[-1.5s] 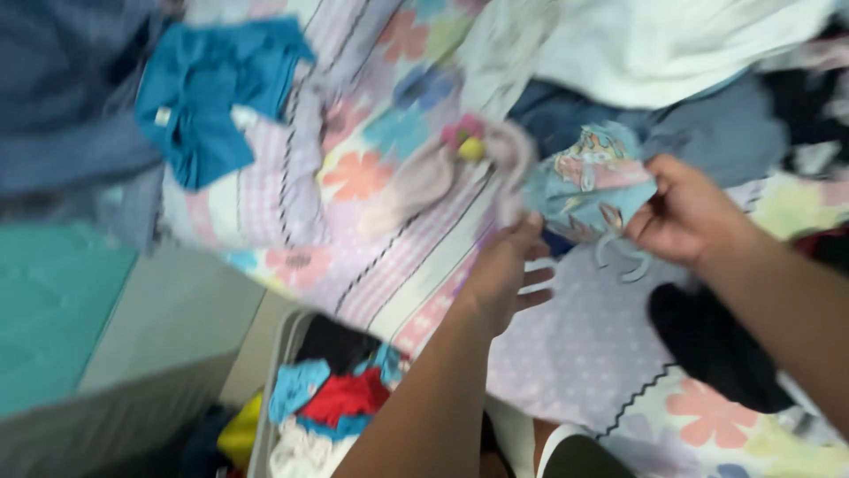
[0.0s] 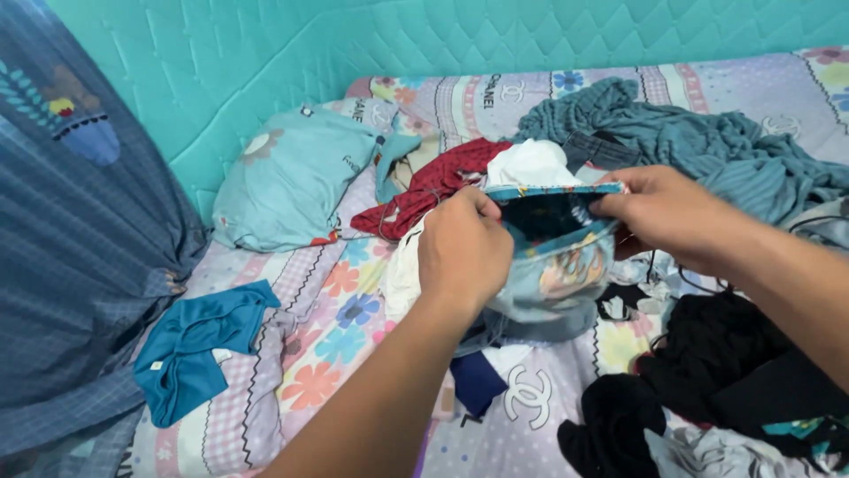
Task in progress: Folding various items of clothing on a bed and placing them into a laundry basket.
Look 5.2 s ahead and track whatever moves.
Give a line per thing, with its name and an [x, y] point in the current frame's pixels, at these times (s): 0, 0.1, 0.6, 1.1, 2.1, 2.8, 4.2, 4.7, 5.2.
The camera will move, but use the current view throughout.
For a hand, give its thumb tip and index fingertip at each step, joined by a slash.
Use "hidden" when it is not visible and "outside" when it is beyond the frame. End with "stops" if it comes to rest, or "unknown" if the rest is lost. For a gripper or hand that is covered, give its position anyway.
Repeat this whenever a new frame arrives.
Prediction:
light blue printed underwear: [550, 266] [562, 249] [593, 259] [593, 266] [576, 213] [491, 298] outside outside outside
left hand: [491, 227]/[493, 215] [499, 215]/[500, 203] [494, 217]/[499, 193] [506, 222]/[508, 203] [476, 163]/[487, 161] [409, 244]/[428, 267] outside outside outside
right hand: [589, 202]/[582, 213] [583, 197]/[584, 207] [626, 196]/[615, 190] [639, 173]/[666, 185] [625, 143]/[629, 148] [539, 205]/[521, 223] outside outside outside

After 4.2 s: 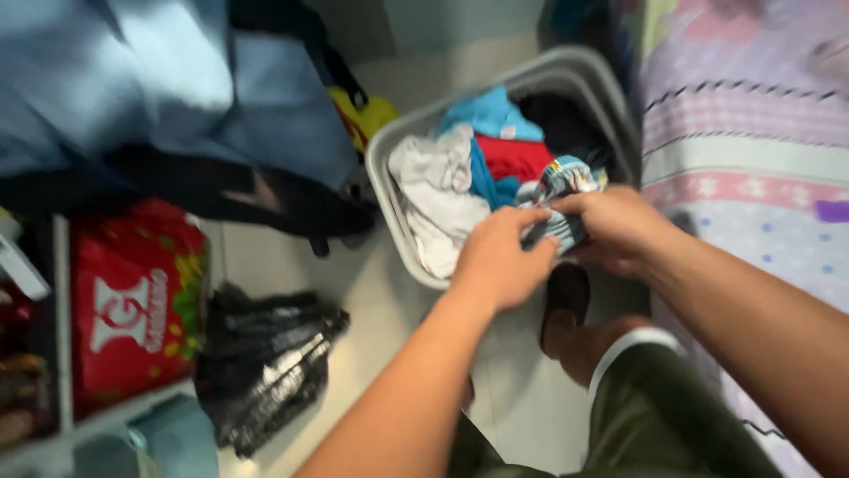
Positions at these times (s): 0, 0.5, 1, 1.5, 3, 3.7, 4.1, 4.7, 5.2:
light blue printed underwear: [560, 202] [491, 235] [487, 234] [564, 252] hidden hidden hidden hidden hidden
black underwear: outside outside outside outside outside outside outside outside [714, 253]
left hand: [554, 246]/[541, 219] [484, 243]/[471, 213] [490, 253]/[475, 223] [722, 290]/[704, 275] outside outside outside outside [594, 275]/[589, 236]
right hand: [554, 202]/[547, 197] [502, 246]/[513, 231] [501, 245]/[500, 243] [731, 288]/[711, 293] outside outside outside outside [760, 231]/[722, 219]

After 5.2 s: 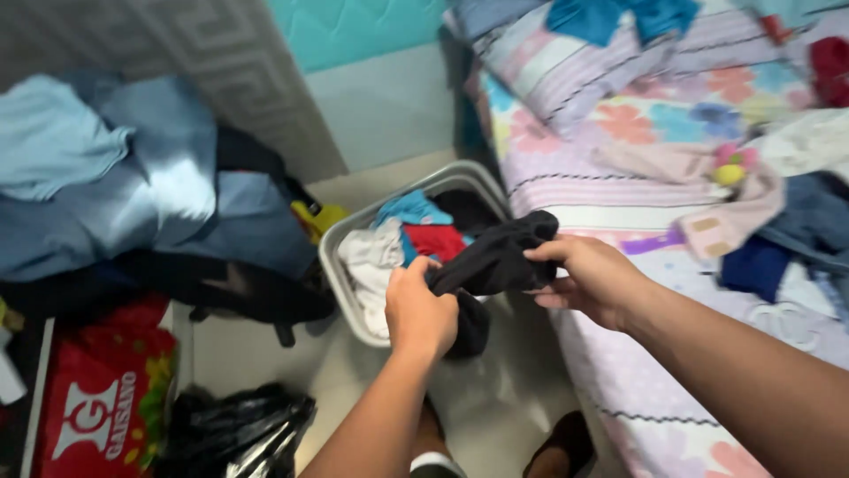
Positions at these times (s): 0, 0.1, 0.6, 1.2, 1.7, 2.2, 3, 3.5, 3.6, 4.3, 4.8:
black underwear: [494, 266] [470, 267] [406, 290] [413, 299] [384, 306] stops
black and maroon garment: outside outside outside outside outside outside outside outside outside [825, 299] [626, 272]
left hand: [450, 295]/[445, 272] [419, 294]/[419, 268] [404, 304]/[392, 280] [413, 313]/[410, 289] [620, 326]/[623, 317] [842, 463]/[809, 430] outside outside outside [847, 198]/outside [494, 230]/[540, 254]
right hand: [529, 254]/[521, 253] [504, 259]/[500, 261] [430, 290]/[436, 278] [450, 307]/[446, 300] [649, 357]/[677, 352] outside outside outside outside outside [656, 280]/[615, 239]

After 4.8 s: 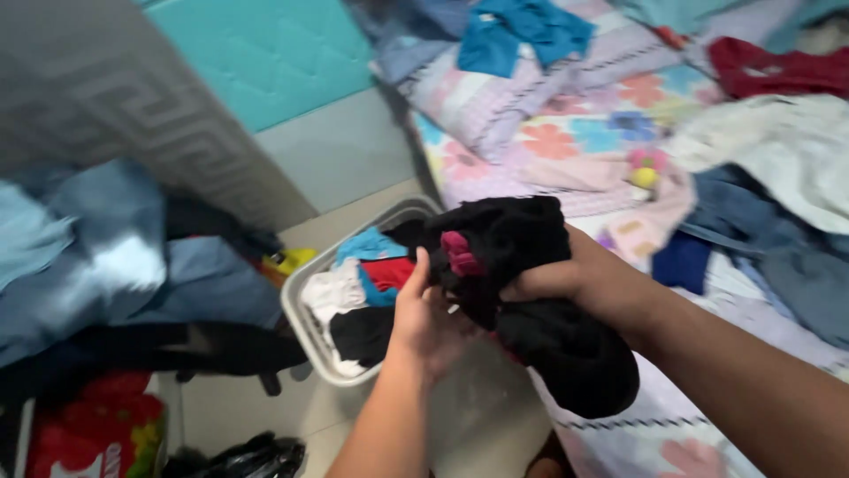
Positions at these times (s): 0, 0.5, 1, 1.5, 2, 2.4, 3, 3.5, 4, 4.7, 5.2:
black and maroon garment: [531, 285] [393, 322] [367, 325] [417, 313] [426, 316] [424, 316] [420, 317] [412, 310] stops
white T-shirt: [796, 153] [796, 153] [796, 153] [796, 153] [796, 153] [796, 153] [796, 153] [796, 153] [796, 153] [796, 153] outside
left hand: [414, 262]/[465, 276] [302, 278]/[350, 272] [336, 307]/[355, 308] [402, 329]/[376, 282] [417, 335]/[403, 295] [414, 328]/[405, 301] [417, 332]/[407, 301] [432, 318]/[431, 288] [581, 333]/[566, 305] [678, 263]/[646, 261] outside/[830, 185]
right hand: [517, 296]/[490, 262] [344, 318]/[361, 283] [346, 344]/[350, 289] [426, 324]/[402, 306] [424, 321]/[413, 308] [438, 318]/[447, 301] [441, 312]/[449, 308] [436, 316]/[447, 314] [610, 336]/[615, 336] outside outside

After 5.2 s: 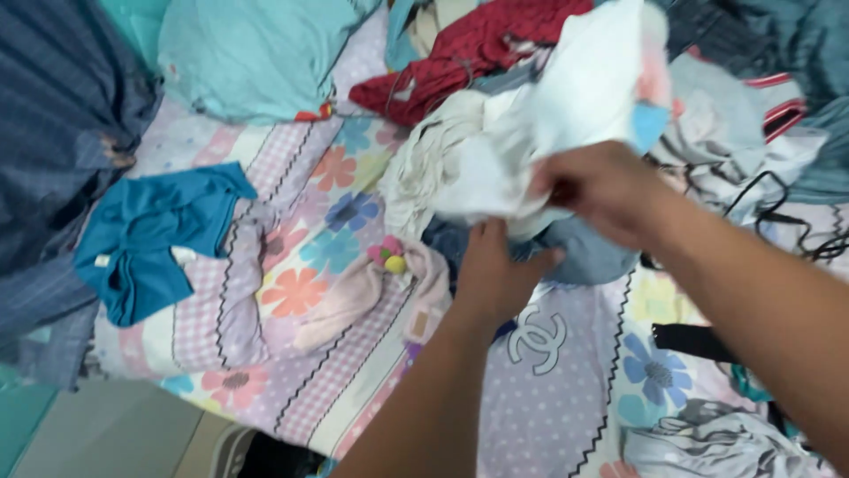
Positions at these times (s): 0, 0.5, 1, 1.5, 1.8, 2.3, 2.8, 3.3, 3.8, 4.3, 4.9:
white T-shirt: [564, 119] [535, 151] [419, 313] outside outside outside outside outside outside outside outside
left hand: [555, 254]/[508, 211] [484, 213]/[494, 224] outside outside outside outside outside outside outside outside outside
right hand: [546, 169]/[537, 177] [525, 256]/[514, 198] [489, 308]/[489, 291] outside outside outside outside outside outside outside outside

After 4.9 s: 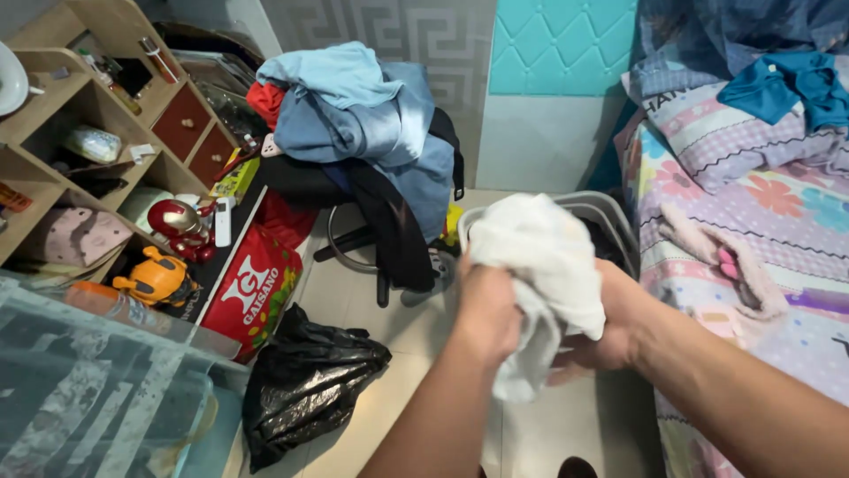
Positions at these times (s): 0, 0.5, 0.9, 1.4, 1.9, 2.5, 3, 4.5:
white T-shirt: [533, 279] [520, 265] [524, 248] [603, 204] [585, 245] [536, 275] [532, 287] hidden
left hand: [512, 231]/[522, 218] [468, 253]/[458, 253] [485, 234]/[513, 226] [576, 174]/[603, 183] [577, 239]/[569, 241] [541, 303]/[539, 255] [524, 301]/[532, 274] outside
right hand: [547, 261]/[515, 268] [537, 243]/[513, 262] [576, 210]/[511, 245] [607, 198]/[596, 203] [592, 254]/[599, 238] [541, 299]/[551, 278] [532, 302]/[546, 281] outside

